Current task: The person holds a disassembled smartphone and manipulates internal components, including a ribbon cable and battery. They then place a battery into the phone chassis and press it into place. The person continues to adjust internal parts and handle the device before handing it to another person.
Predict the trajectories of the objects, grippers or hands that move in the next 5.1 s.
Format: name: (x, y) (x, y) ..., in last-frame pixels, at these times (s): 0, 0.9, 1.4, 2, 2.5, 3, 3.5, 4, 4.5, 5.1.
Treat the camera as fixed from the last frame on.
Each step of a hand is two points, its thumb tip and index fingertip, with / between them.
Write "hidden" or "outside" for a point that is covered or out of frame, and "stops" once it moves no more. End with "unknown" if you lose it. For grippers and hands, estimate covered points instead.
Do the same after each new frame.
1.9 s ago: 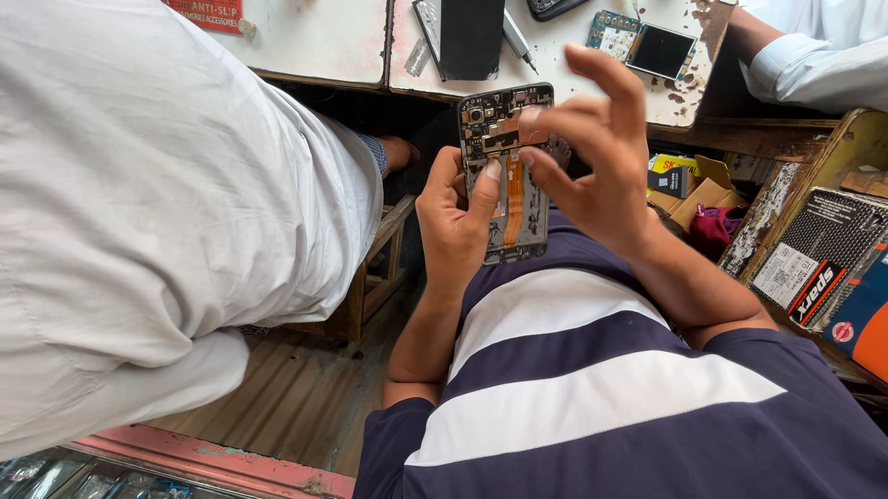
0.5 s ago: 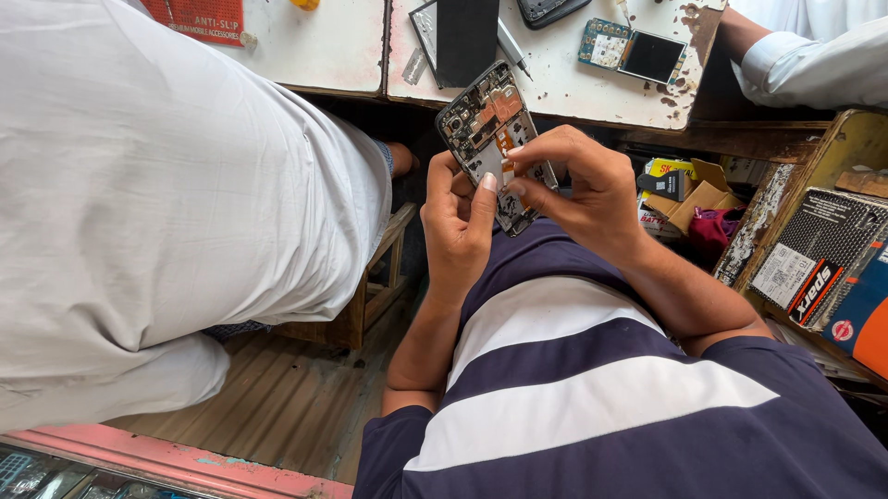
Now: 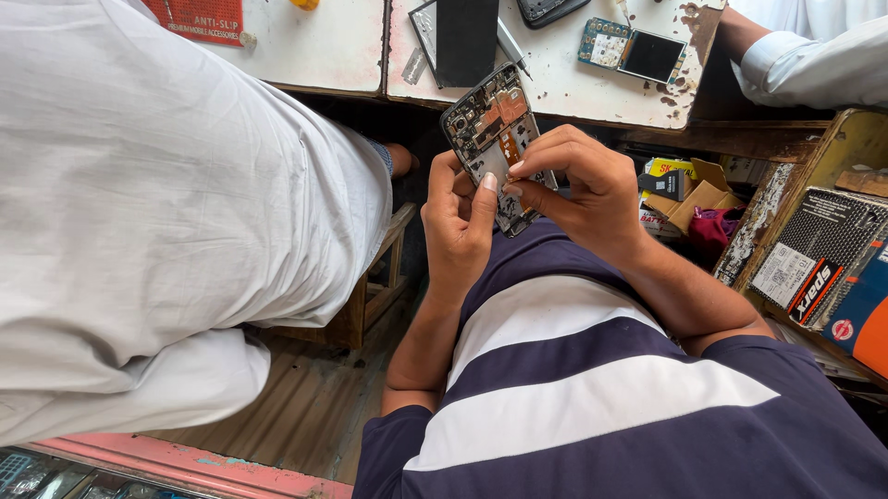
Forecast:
opened smartphone chassis with orange ribbon cables: (501, 150) (519, 170) (519, 174) (522, 175) (536, 184) (540, 183) (543, 182) (539, 178) (528, 175) (529, 174)
left hand: (491, 177)/(483, 159) (510, 179)/(501, 158) (508, 179)/(506, 155) (509, 177)/(503, 143) (523, 193)/(513, 153) (531, 200)/(517, 166) (539, 203)/(523, 166) (530, 199)/(519, 169) (516, 187)/(507, 171) (516, 185)/(504, 162)
right hand: (512, 191)/(520, 170) (515, 165)/(521, 149) (513, 167)/(515, 150) (521, 168)/(510, 149) (541, 176)/(565, 87) (550, 177)/(579, 105) (553, 177)/(582, 108) (548, 172)/(583, 106) (539, 172)/(574, 110) (537, 167)/(572, 102)

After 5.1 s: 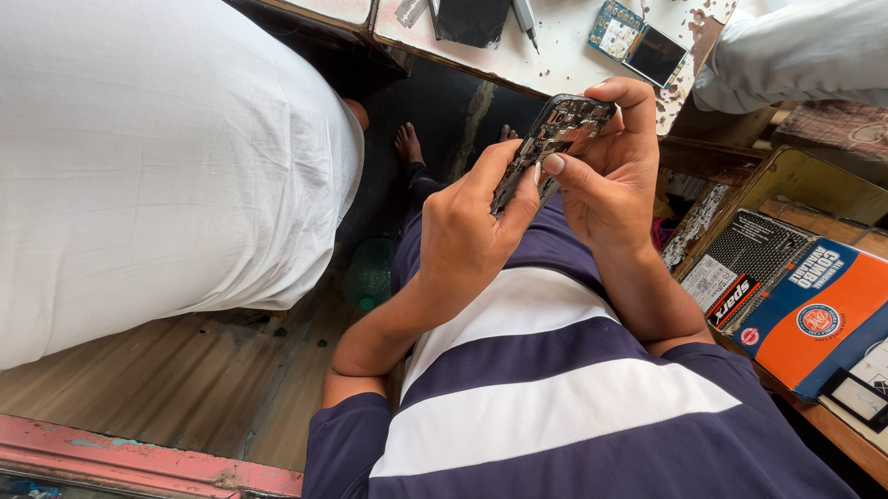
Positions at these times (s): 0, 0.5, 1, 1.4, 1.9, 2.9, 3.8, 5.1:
opened smartphone chassis with orange ribbon cables: (547, 162) (545, 162) (543, 162) (542, 160) (533, 170) (536, 172) (521, 184) (510, 195)
left hand: (535, 171)/(527, 145) (533, 169)/(527, 149) (531, 167)/(524, 149) (529, 162)/(521, 150) (522, 164)/(520, 164) (519, 164)/(521, 162) (506, 169)/(509, 170) (497, 188)/(498, 179)
right hand: (554, 157)/(601, 95) (552, 156)/(599, 102) (550, 157)/(597, 104) (550, 157)/(600, 102) (526, 168)/(579, 105) (527, 180)/(559, 112) (512, 210)/(539, 111) (500, 221)/(531, 127)

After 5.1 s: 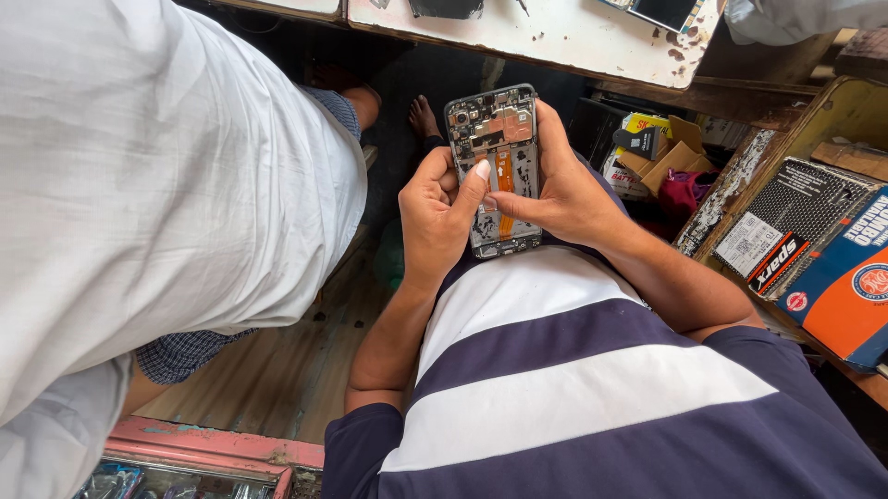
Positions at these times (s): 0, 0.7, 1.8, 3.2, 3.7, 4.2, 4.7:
right hand: (491, 201)/(514, 96) (493, 204)/(513, 93) (494, 205)/(499, 114) (494, 200)/(504, 123) (495, 195)/(506, 128) (495, 193)/(510, 128) (492, 196)/(501, 126)

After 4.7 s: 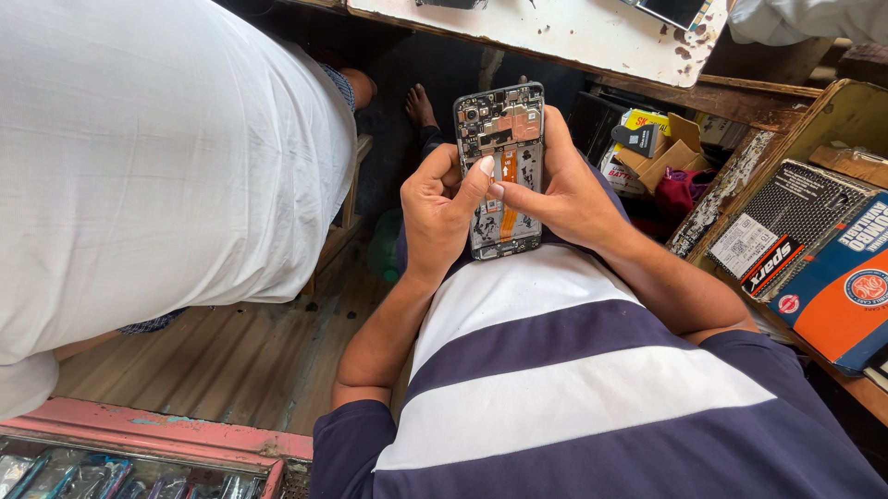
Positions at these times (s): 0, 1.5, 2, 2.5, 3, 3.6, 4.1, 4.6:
opened smartphone chassis with orange ribbon cables: (502, 172) (498, 171) (500, 172) (502, 171) (502, 172) (505, 170) (486, 122) (593, 126)
left hand: (486, 163)/(491, 166) (482, 155)/(481, 170) (483, 156)/(485, 164) (486, 154)/(484, 169) (489, 152)/(483, 169) (489, 159)/(492, 163) (458, 146)/(453, 133) (536, 190)/(527, 146)
right hand: (495, 190)/(506, 118) (524, 210)/(492, 203) (529, 211)/(503, 211) (531, 211)/(498, 205) (530, 212)/(493, 201) (523, 183)/(510, 171) (540, 167)/(568, 105) (673, 112)/(703, 40)

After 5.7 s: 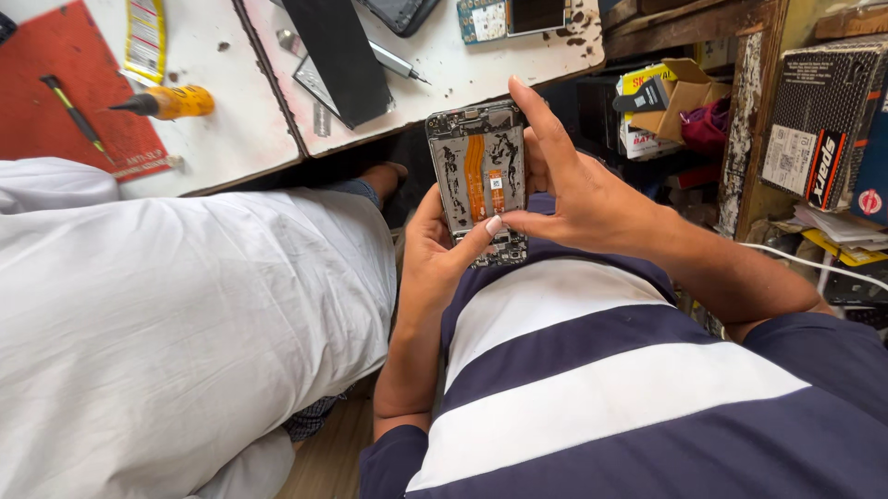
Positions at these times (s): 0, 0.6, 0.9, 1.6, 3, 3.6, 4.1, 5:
opened smartphone chassis with orange ribbon cables: (480, 183) (495, 207) (496, 206) (501, 203) (509, 186) (508, 194) (494, 215) (502, 215)
left hand: (493, 223)/(478, 182) (512, 244)/(495, 197) (514, 243)/(495, 197) (515, 238)/(499, 201) (506, 235)/(499, 179) (514, 240)/(502, 186) (510, 242)/(491, 203) (515, 245)/(500, 207)
right hand: (507, 225)/(515, 84) (523, 218)/(526, 122) (517, 233)/(528, 116) (519, 217)/(533, 124) (524, 225)/(554, 90) (520, 235)/(553, 100) (547, 221)/(549, 175) (519, 227)/(543, 186)

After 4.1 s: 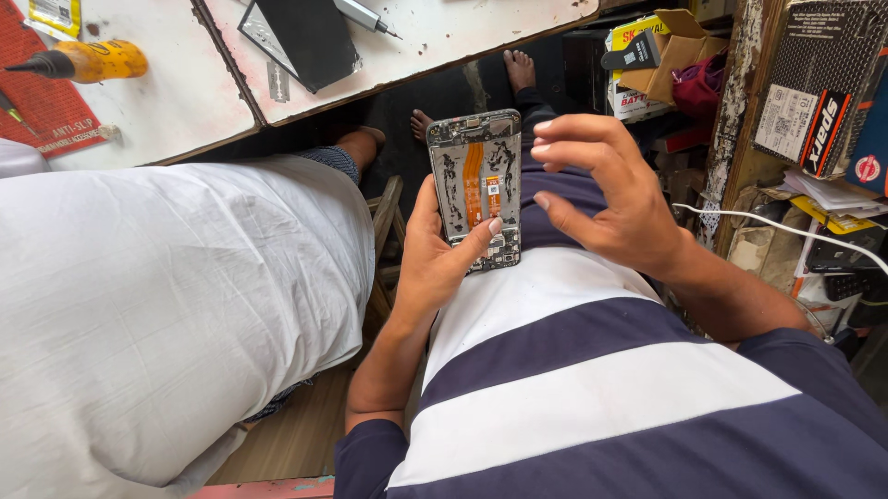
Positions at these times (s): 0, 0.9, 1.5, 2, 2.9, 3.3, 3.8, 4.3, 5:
opened smartphone chassis with orange ribbon cables: (479, 191) (488, 193) (491, 189) (491, 189) (490, 188) (492, 187) (466, 199) (383, 252) (361, 253)
left hand: (496, 222)/(476, 178) (502, 226)/(486, 183) (503, 221)/(488, 182) (502, 218)/(488, 180) (500, 219)/(486, 176) (501, 216)/(486, 175) (486, 225)/(468, 187) (405, 270)/(379, 224) (379, 270)/(354, 232)
right hand: (536, 201)/(541, 152) (506, 206)/(533, 163) (510, 193)/(506, 184) (510, 190)/(515, 183) (504, 189)/(505, 176) (504, 188)/(506, 181) (527, 123)/(534, 98) (346, 63)/(329, 31) (300, 68)/outside

